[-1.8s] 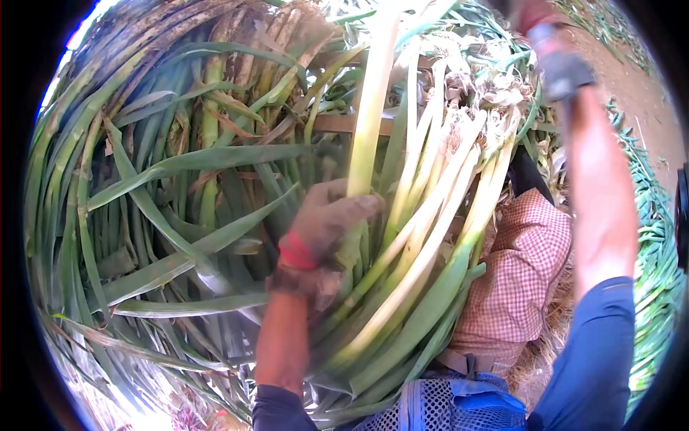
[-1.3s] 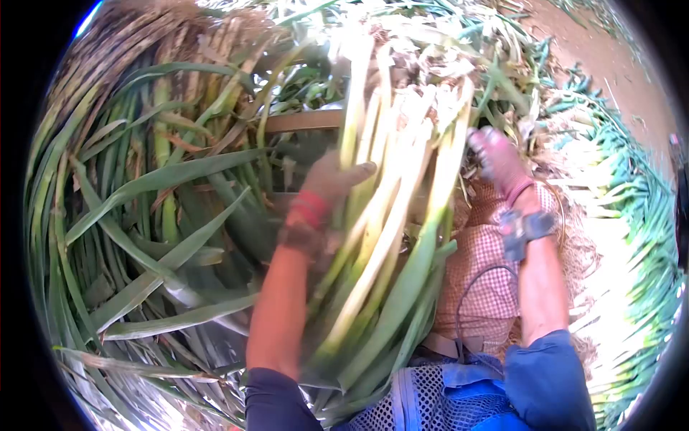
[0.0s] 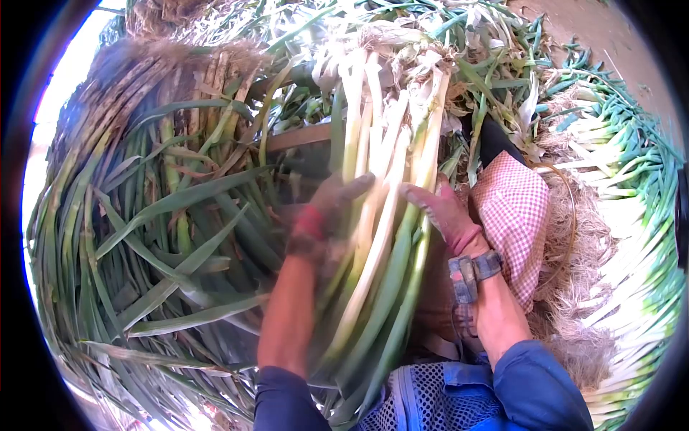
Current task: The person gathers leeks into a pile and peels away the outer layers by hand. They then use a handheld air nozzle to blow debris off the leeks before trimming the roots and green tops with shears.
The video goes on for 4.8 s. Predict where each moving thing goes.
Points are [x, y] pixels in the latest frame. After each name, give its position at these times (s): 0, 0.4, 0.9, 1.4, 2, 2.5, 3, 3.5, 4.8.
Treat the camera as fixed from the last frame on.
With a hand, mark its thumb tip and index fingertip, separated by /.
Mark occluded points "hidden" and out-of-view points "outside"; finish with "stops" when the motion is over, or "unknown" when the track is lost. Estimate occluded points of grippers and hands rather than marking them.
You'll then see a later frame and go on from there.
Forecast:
bunch of leeks: [382, 215] [389, 211] outside hidden hidden [308, 398] [308, 370] [305, 379] [307, 382]
left hand: [369, 172]/[370, 168] [378, 183]/[377, 162] outside/[269, 342] unknown
right hand: [407, 180]/[411, 170] [420, 179]/[409, 174] [376, 366]/[347, 299] unknown

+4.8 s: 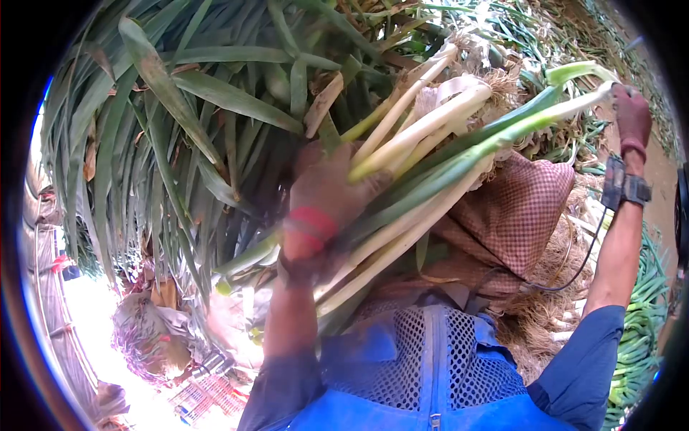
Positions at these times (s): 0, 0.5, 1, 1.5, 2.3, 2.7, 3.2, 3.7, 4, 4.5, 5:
bunch of leeks: [377, 205] [392, 191] [386, 196] [391, 193] [377, 189] [386, 187] [379, 215] [359, 233] [347, 225] [355, 233] [366, 225]
thin leek with green leaves: [517, 129] [520, 137] [499, 172] [570, 134] [475, 185] hidden hidden hidden hidden hidden hidden
green outer leek leaf: hidden hidden hidden hidden hidden hidden [366, 153] [372, 148] [385, 116] [489, 52] hidden
left hand: [385, 171]/[350, 144] [392, 170]/[353, 144] [384, 173]/[348, 146] [384, 171]/[346, 147] [377, 170]/[356, 145] [390, 207]/[361, 146] [413, 250]/[395, 190] [409, 257]/[400, 202] [402, 248]/[383, 188] [372, 219]/[345, 181] [365, 214]/[353, 188]
right hand: [612, 79]/[613, 82] [526, 166]/[526, 178] [536, 147]/[532, 119] [597, 101]/[608, 99] [433, 227]/[437, 217] [390, 237]/[383, 233] [401, 157]/[390, 108] [406, 95]/[402, 93] [416, 92]/[418, 88] outside [418, 154]/[435, 147]

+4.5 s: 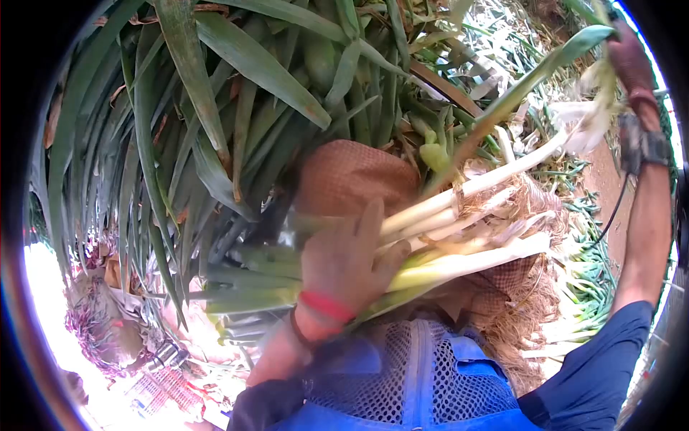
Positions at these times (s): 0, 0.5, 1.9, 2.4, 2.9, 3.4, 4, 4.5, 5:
bunch of leeks: [382, 259] [395, 251] [421, 258] [397, 268] [382, 274] [381, 272] [373, 281] [362, 289] [356, 298]
left hand: [402, 246]/[377, 198] [392, 238]/[382, 207] [443, 248]/[431, 228] [439, 285]/[442, 261] [434, 292]/[439, 268] [427, 295]/[428, 268] [432, 306]/[434, 283] [432, 301]/[430, 278] [425, 298]/[423, 276]
right hand: [602, 33]/[604, 27] [461, 187]/[477, 183] [590, 131]/[594, 119] [471, 193]/[476, 185] [457, 228]/[435, 211] [576, 155]/[572, 145] [450, 195]/[449, 188] [428, 214]/[420, 179] [493, 144]/[499, 143]

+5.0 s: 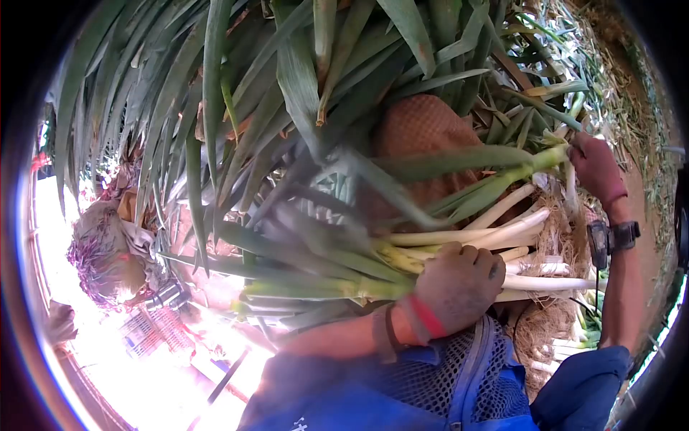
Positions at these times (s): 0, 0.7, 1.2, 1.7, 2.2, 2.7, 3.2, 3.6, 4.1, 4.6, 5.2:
bunch of leeks: [415, 269] [439, 261] [458, 264] [458, 254] [463, 251] [462, 257] [468, 250] [475, 250] [468, 255] stops
small leek with green leaves: [527, 167] [502, 167] [452, 226] hidden hidden hidden hidden hidden hidden hidden hidden
left hand: [487, 283]/[491, 259] [498, 278]/[499, 253] [502, 285]/[508, 261] [502, 295]/[500, 227] [493, 299]/[497, 228] [500, 296]/[493, 236] [497, 291]/[491, 233] [497, 279]/[495, 235] [498, 298]/[490, 234] [490, 302]/[487, 231] [495, 302]/[494, 229]
right hand: [569, 147]/[573, 148] [526, 162]/[519, 141] [486, 233]/[467, 213] [549, 202]/[561, 191] [635, 148]/[642, 147] [528, 183]/[543, 176] [630, 145]/[641, 140] [631, 181]/[631, 180] [574, 214]/[574, 213] [631, 172]/[632, 166] [608, 197]/[610, 194]

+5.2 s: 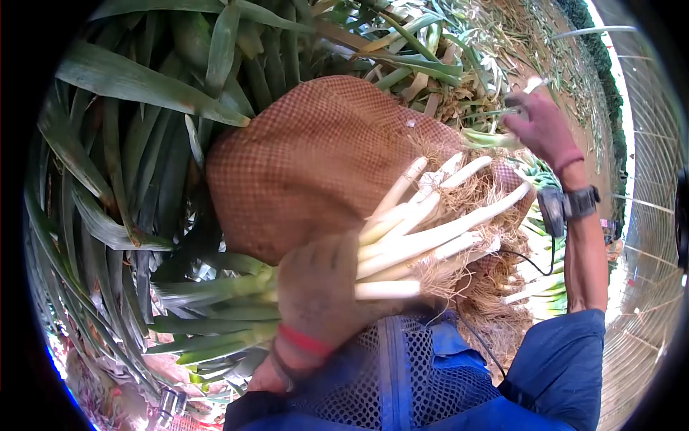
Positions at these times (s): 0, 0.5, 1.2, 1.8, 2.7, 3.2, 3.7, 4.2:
bunch of leeks: [339, 275] [338, 274] [346, 269] [360, 254] [345, 213] [300, 212] [289, 204] [291, 210]
left hand: [401, 300]/[357, 233] [397, 301]/[356, 234] [382, 285]/[338, 224] [366, 246]/[328, 214] [300, 272]/[260, 187] [288, 252]/[210, 210] [284, 243]/[226, 201] [294, 249]/[220, 207]
right hand: [495, 118]/[499, 113] [499, 117]/[503, 113] [571, 147]/[570, 133] [517, 121]/[521, 119] [371, 220]/[383, 194] [391, 126]/[402, 115] [466, 124]/[466, 87] [530, 35]/[527, 42]

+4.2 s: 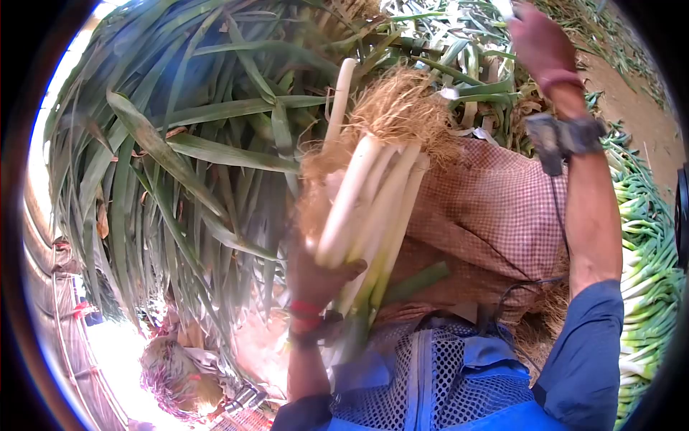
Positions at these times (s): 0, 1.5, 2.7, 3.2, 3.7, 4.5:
bunch of leeks: [353, 232] [347, 233] [341, 241] [340, 241] [344, 243] [337, 255]
short green leek leaf: [417, 282] [417, 282] [417, 282] [417, 282] [440, 207] hidden
left hand: [354, 260]/[302, 229] [359, 284]/[297, 234] [355, 271]/[297, 220] [351, 267]/[287, 220] [345, 269]/[299, 227] [370, 279]/[298, 215]
right hand: [506, 28]/[509, 36] [347, 237]/[358, 208] [435, 180]/[429, 160] [459, 136]/[464, 128] [497, 147]/[491, 150] [333, 210]/[334, 205]

